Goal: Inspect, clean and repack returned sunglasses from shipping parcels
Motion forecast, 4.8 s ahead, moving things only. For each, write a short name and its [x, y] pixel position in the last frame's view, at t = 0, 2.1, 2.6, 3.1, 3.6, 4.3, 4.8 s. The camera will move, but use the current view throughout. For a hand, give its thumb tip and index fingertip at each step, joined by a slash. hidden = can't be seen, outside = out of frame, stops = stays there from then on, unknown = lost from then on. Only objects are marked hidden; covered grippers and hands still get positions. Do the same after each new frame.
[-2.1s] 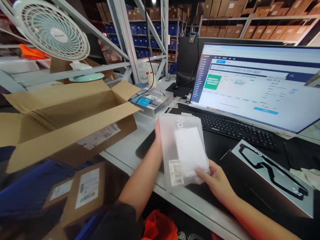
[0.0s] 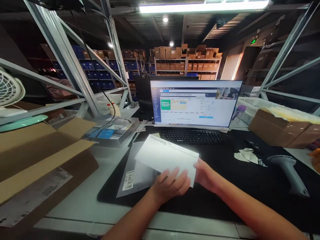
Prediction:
box sleeve with glasses picture: [167, 160] [194, 164] [174, 162] [173, 159] [173, 154] [165, 153] [176, 141]
silver inner box tray: hidden [224, 159] [215, 163] [209, 164] [214, 165] [223, 162] [217, 177]
left hand: [179, 181]/[186, 184] [189, 177]/[176, 154] [161, 170]/[157, 144] unknown
right hand: [192, 163]/[182, 155] [231, 157]/[235, 163] [227, 161]/[233, 168] [232, 165]/[232, 169] [232, 172]/[228, 151] [236, 176]/[241, 153] [234, 195]/[253, 173]

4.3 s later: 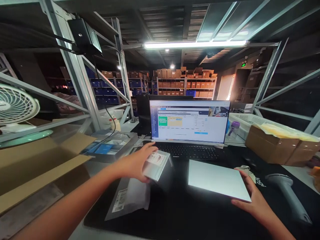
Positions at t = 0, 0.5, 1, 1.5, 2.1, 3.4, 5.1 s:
box sleeve with glasses picture: [159, 170] [171, 158] [167, 157] [164, 159] stops
silver inner box tray: [218, 181] [210, 199] hidden hidden [194, 220] [202, 164] [202, 164]
black glasses case: hidden hidden [198, 178] [198, 178] [198, 178] [171, 159] [188, 160]
left hand: [149, 180]/[158, 149] [170, 156]/[162, 139] [178, 165]/[163, 143] unknown
right hand: [231, 197]/[236, 171] [230, 219]/[244, 193] unknown

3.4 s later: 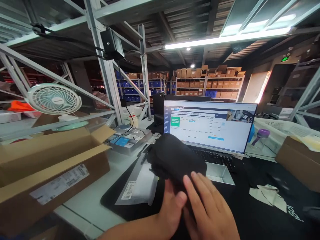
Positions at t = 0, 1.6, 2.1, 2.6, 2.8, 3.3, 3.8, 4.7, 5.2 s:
black glasses case: [176, 161] [194, 165] [195, 194] [195, 227] [178, 221] [183, 223] [190, 217] [203, 206] [203, 206]
grey drawstring pouch: hidden hidden hidden hidden [178, 200] [179, 206] [196, 189] [189, 190] [153, 172]
left hand: [182, 195]/[181, 167] [200, 186]/[191, 157] unknown
right hand: [190, 204]/[185, 180] [202, 185]/[217, 207] unknown

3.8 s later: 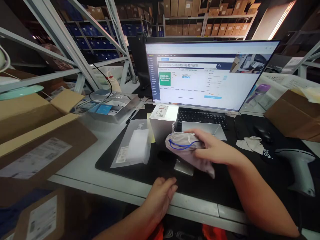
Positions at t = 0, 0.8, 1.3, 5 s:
black glasses case: [182, 170] [194, 161] stops
grey drawstring pouch: [189, 151] [184, 153] [140, 140] [242, 129]
left hand: [176, 178]/[165, 182] [172, 154]/[174, 138] [128, 134]/[115, 123] unknown
right hand: [195, 151]/[185, 136] [191, 149]/[175, 136] [192, 145]/[190, 140] [237, 128]/[238, 126]

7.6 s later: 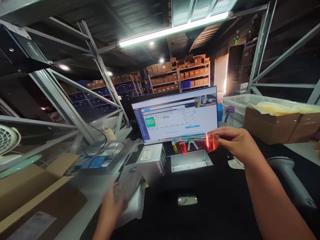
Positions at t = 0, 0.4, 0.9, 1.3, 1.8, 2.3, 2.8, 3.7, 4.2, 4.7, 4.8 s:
red mirrored sunglasses: [196, 143] [187, 151] [181, 138] [181, 137] [190, 158] [185, 167] [184, 165] [184, 163] [173, 153] [179, 154] [182, 154]
light grey cleaning cloth: [235, 163] [235, 163] [235, 163] [235, 163] [235, 163] [235, 163] [235, 163] [237, 141] [190, 146] [172, 168] [173, 169]
left hand: [125, 187]/[119, 182] [149, 175]/[134, 156] [164, 145]/[165, 147] [171, 161]/[167, 148] [181, 180]/[174, 147] [178, 172]/[181, 156] [177, 169]/[180, 155] [176, 167]/[178, 154] [167, 158]/[166, 148] [170, 162]/[168, 153] [175, 163]/[172, 155]
right hand: [212, 138]/[209, 135] [203, 145]/[201, 143] [198, 143]/[199, 147] [200, 145]/[201, 146] [211, 150]/[208, 156] [204, 157]/[201, 159] [223, 147]/[217, 141] [238, 131]/[238, 136] [202, 135]/[200, 136] [180, 165]/[173, 178] [178, 167]/[179, 168]

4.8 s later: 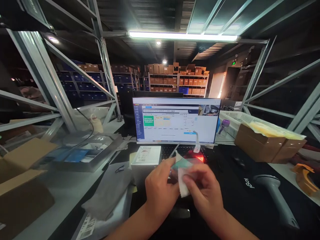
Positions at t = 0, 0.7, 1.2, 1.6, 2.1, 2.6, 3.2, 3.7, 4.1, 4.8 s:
red mirrored sunglasses: [189, 162] [187, 164] [188, 164] [192, 170] [189, 167] [187, 166] [187, 164] [186, 167] [186, 177] [191, 189]
light grey cleaning cloth: [183, 179] [186, 170] [185, 173] [205, 171] [193, 184] [185, 173] [185, 170] [195, 174] [240, 149] [219, 166]
left hand: [179, 171]/[178, 161] [178, 175]/[180, 165] [178, 175]/[181, 164] [183, 176]/[190, 165] [180, 175]/[185, 163] [180, 174]/[181, 163] [178, 172]/[183, 161] [178, 171]/[185, 159] [175, 176]/[187, 165] [180, 183]/[196, 175]
right hand: [186, 176]/[187, 178] [183, 171]/[203, 187] [186, 170]/[205, 188] [206, 156]/[221, 168] [191, 169]/[213, 182] [184, 172]/[203, 192] [185, 171]/[204, 191] [203, 158]/[221, 165] [245, 146]/[272, 162] [223, 156]/[228, 149]

